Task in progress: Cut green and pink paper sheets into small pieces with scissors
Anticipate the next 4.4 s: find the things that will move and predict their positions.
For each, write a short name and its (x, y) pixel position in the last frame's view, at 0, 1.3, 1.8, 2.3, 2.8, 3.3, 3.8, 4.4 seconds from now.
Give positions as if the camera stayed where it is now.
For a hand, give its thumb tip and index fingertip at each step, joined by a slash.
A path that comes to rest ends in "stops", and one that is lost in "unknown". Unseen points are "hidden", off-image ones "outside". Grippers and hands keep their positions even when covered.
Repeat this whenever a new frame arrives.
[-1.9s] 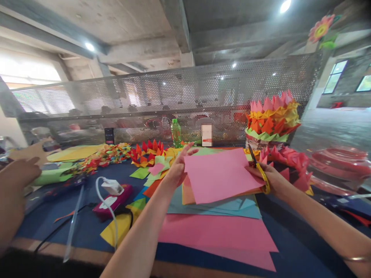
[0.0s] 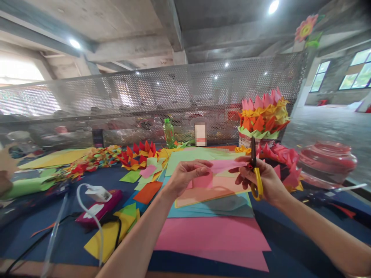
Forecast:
pink paper sheet: (220, 166) (222, 164) (217, 169) (215, 186) (214, 193) (215, 192) stops
scissors with yellow and red handles: (255, 168) (254, 167) (248, 168) (243, 181) (232, 210) (232, 208) (230, 205) (228, 203)
left hand: (207, 170)/(211, 171) (207, 171)/(207, 157) (213, 179)/(217, 169) (209, 207)/(213, 212) (211, 220)/(215, 221) (209, 217)/(210, 221) (211, 216)/(209, 221) (218, 216)/(208, 222)
right hand: (240, 168)/(239, 164) (238, 167)/(243, 166) (234, 169)/(239, 173) (233, 194)/(238, 188) (239, 219)/(234, 218) (235, 218)/(235, 215) (233, 212)/(231, 211) (235, 210)/(229, 206)

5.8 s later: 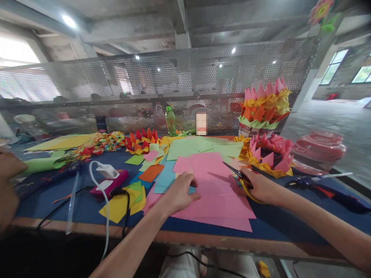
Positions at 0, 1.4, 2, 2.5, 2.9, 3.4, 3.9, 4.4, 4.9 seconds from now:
pink paper sheet: (213, 175) (203, 149) (198, 158) (186, 173) (201, 154) (200, 139) (190, 144) (182, 148) (181, 149)
scissors with yellow and red handles: (241, 176) (234, 149) (244, 149) (231, 161) (243, 154) (239, 156) (236, 158) (226, 165) (220, 169)
left hand: (199, 195)/(197, 188) (206, 154)/(207, 128) (204, 139)/(199, 142) (191, 135)/(189, 139) (236, 171)/(247, 195) (209, 149)/(209, 154) unknown
right hand: (239, 189)/(243, 182) (225, 151)/(229, 150) (231, 148)/(237, 147) (219, 164)/(227, 159) (230, 151)/(238, 150) unknown

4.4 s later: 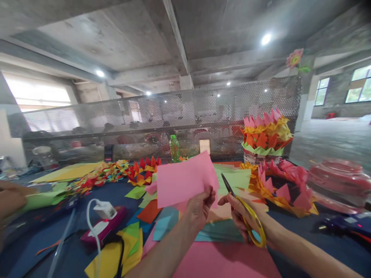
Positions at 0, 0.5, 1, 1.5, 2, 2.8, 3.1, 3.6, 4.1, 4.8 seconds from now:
scissors with yellow and red handles: (237, 202) (230, 208) (233, 206) (234, 208) (233, 208) (231, 210) (231, 210) (230, 209) (232, 209) (234, 207)
left hand: (211, 190)/(210, 187) (209, 187)/(208, 185) (212, 187)/(213, 188) (214, 189)/(216, 190) (216, 188)/(216, 189) (218, 189)/(220, 191) (219, 189)/(219, 190) (218, 189)/(221, 193) (224, 195)/(226, 198) (227, 200)/(228, 200)
right hand: (229, 194)/(219, 201) (232, 201)/(216, 212) (236, 198)/(216, 210) (236, 199)/(221, 214) (234, 201)/(221, 216) (231, 207)/(223, 222) (230, 207)/(225, 225) (231, 212)/(220, 202) (234, 211)/(222, 200) (235, 206)/(225, 195)

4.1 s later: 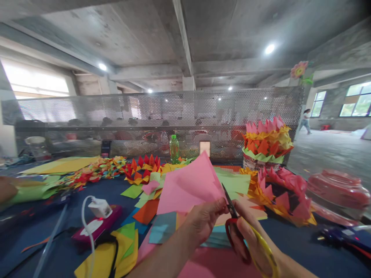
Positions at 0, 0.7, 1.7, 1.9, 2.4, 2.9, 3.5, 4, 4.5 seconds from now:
pink paper sheet: (191, 186) (192, 186) (203, 177) (202, 175) (219, 168) (226, 171) (222, 193) (227, 194) (222, 192)
scissors with yellow and red handles: (234, 215) (235, 213) (233, 216) (232, 216) (231, 215) (227, 218) (230, 218) (232, 216) (231, 213)
left hand: (226, 200)/(227, 203) (229, 205)/(229, 205) (215, 184)/(212, 187) (218, 188)/(214, 191) (217, 186)/(217, 190) (218, 191)/(217, 195) (212, 194)/(207, 197) (216, 201)/(213, 199) (217, 201)/(215, 196)
right hand: (237, 217)/(223, 205) (238, 212)/(226, 200) (225, 221)/(218, 194) (225, 227)/(218, 195) (228, 219)/(221, 196) (229, 225)/(219, 201) (228, 226)/(231, 229) (229, 211)/(231, 230) (225, 211)/(229, 226)

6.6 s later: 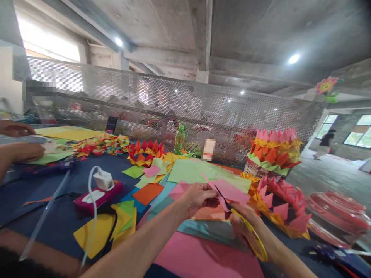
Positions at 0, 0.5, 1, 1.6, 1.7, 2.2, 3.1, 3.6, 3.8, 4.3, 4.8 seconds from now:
left hand: (224, 193)/(220, 195) (222, 193)/(218, 195) (216, 189)/(215, 193) (217, 188)/(214, 192) (217, 188)/(213, 193) (221, 192)/(215, 198) (219, 194)/(215, 199) (218, 195)/(215, 200) (217, 196)/(215, 200) (219, 200)/(216, 203) (223, 197)/(215, 200)
right hand: (230, 215)/(233, 225) (225, 216)/(230, 223) (222, 218)/(227, 220) (226, 217)/(231, 222) (227, 219)/(232, 224) (227, 219)/(235, 227) (227, 216)/(238, 229) (226, 218)/(234, 229) (225, 220)/(235, 228) (226, 219)/(238, 225) (223, 216)/(234, 227)

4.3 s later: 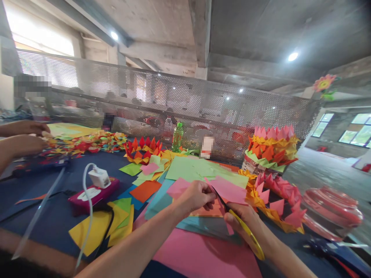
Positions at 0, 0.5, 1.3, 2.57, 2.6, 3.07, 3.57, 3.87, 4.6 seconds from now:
left hand: (217, 197)/(214, 200) (220, 194)/(213, 196) (219, 191)/(213, 195) (218, 186)/(212, 191) (218, 186)/(212, 191) (222, 191)/(215, 197) (221, 192)/(215, 197) (222, 193)/(215, 198) (219, 199)/(217, 201)
right hand: (223, 215)/(235, 221) (221, 212)/(231, 222) (222, 217)/(232, 224) (221, 214)/(230, 222) (221, 215)/(230, 222) (223, 214)/(231, 221) (222, 213)/(223, 217) (222, 216)/(231, 223) (223, 211)/(234, 224)

